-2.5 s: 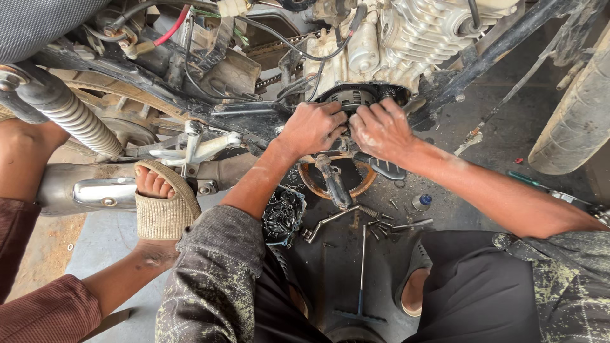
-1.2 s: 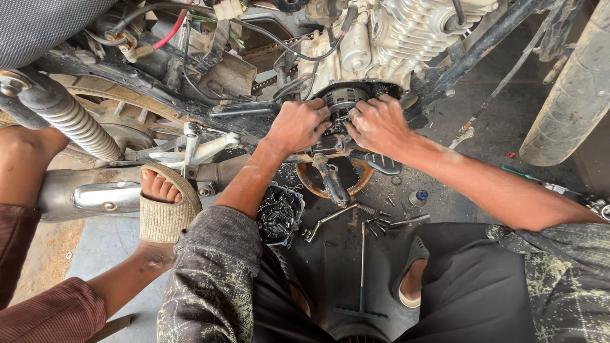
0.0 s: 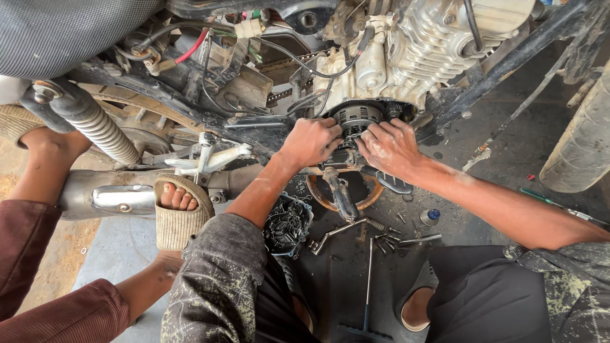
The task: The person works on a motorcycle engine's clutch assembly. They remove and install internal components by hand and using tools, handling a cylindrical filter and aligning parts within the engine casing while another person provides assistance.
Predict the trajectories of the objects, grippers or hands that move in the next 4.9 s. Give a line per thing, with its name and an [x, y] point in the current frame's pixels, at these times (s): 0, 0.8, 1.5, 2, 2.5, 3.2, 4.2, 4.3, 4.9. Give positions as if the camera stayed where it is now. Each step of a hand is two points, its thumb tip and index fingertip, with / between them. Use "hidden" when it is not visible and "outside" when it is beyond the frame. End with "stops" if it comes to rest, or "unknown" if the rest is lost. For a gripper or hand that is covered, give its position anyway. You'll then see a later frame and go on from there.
left hand: [340, 142]/[337, 134] [350, 149]/[346, 140] [350, 149]/[347, 139] [350, 150]/[346, 140] [350, 148]/[345, 140] [348, 149]/[350, 132] [349, 149]/[349, 135] [349, 148]/[348, 135] [350, 144]/[342, 132]

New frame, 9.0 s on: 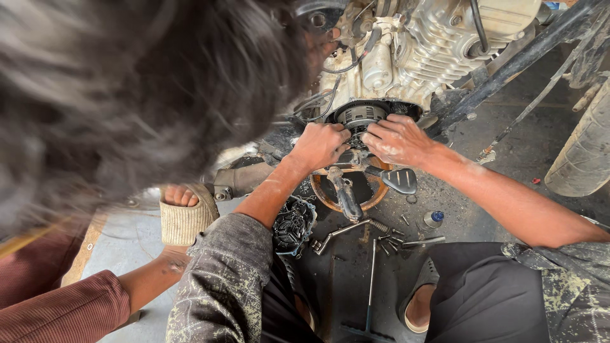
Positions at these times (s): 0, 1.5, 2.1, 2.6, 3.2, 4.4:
left hand: [347, 148]/[344, 138] [338, 176]/[335, 164] [340, 171]/[336, 162] [345, 158]/[341, 149] [345, 157]/[340, 148] [288, 57]/[293, 58]
right hand: [368, 142]/[370, 137] [373, 169]/[368, 164] [380, 167]/[370, 161] [373, 148]/[364, 147] [365, 147]/[367, 148] [361, 149]/[367, 146]

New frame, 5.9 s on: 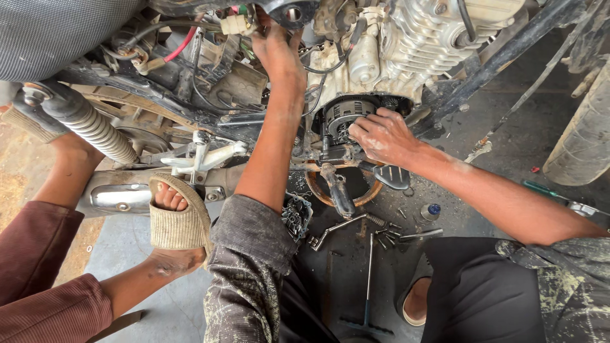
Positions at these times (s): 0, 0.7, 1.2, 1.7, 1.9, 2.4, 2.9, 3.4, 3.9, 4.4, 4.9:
left hand: [280, 22]/[262, 15] [272, 12]/[265, 7] [256, 19]/[270, 4] [259, 27]/[265, 8] [256, 29]/[263, 9] [252, 32]/[265, 10] [267, 20]/[279, 11] [274, 23]/[271, 17] [279, 30]/[264, 22] [273, 22]/[268, 32] [278, 27]/[268, 27]
right hand: [357, 135]/[359, 133] [357, 137]/[361, 136] [364, 145]/[360, 141] [358, 139]/[360, 138] stops

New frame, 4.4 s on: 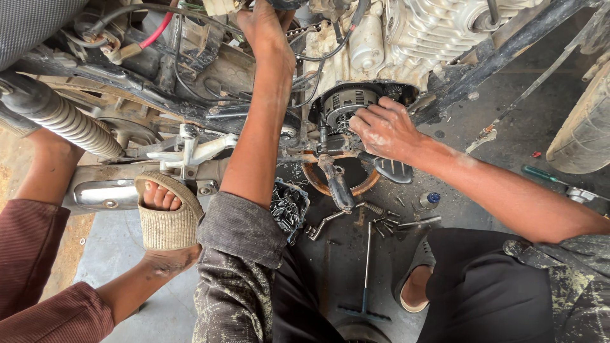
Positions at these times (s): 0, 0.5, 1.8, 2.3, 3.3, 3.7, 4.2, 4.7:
cylindrical red pleated filter with metal rims: hidden hidden hidden hidden outside [279, 40] [317, 115] [350, 123]
left hand: outside/[257, 1] outside [293, 19]/[269, 6] [329, 116]/[320, 103] outside [245, 34]/[268, 23] [282, 103]/[317, 101] [322, 113]/[335, 89]
right hand: [358, 129]/[360, 126] [358, 127]/[364, 126] [355, 125]/[362, 123] [358, 125]/[365, 121] [358, 123]/[365, 120] [359, 125]/[362, 117] [355, 172]/[335, 161] [361, 166]/[358, 141]

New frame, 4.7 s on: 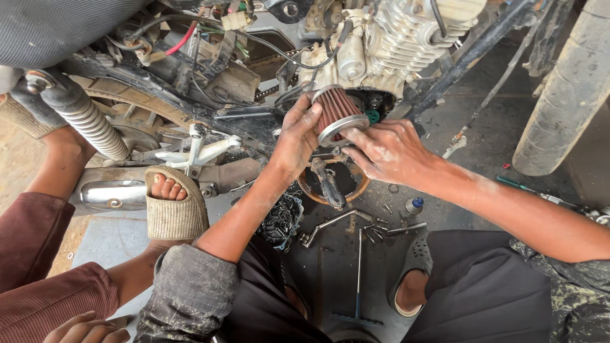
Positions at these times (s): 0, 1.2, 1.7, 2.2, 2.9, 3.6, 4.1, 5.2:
cylindrical red pleated filter with metal rims: [338, 115] [323, 120] [334, 119] [336, 117] [337, 111] [339, 111] [337, 114] [339, 116]
left hand: [316, 104]/[326, 91] [324, 107]/[321, 103] [343, 142]/[335, 103] [340, 138]/[339, 102] [291, 13]/[288, 5] [295, 25]/[296, 18] [291, 25]/[288, 23] [298, 22]/[296, 19]
right hand: [348, 151]/[344, 129] [341, 157]/[330, 139] [345, 150]/[333, 138] [347, 132]/[337, 140] [346, 130]/[343, 118] [349, 133]/[347, 117] stops

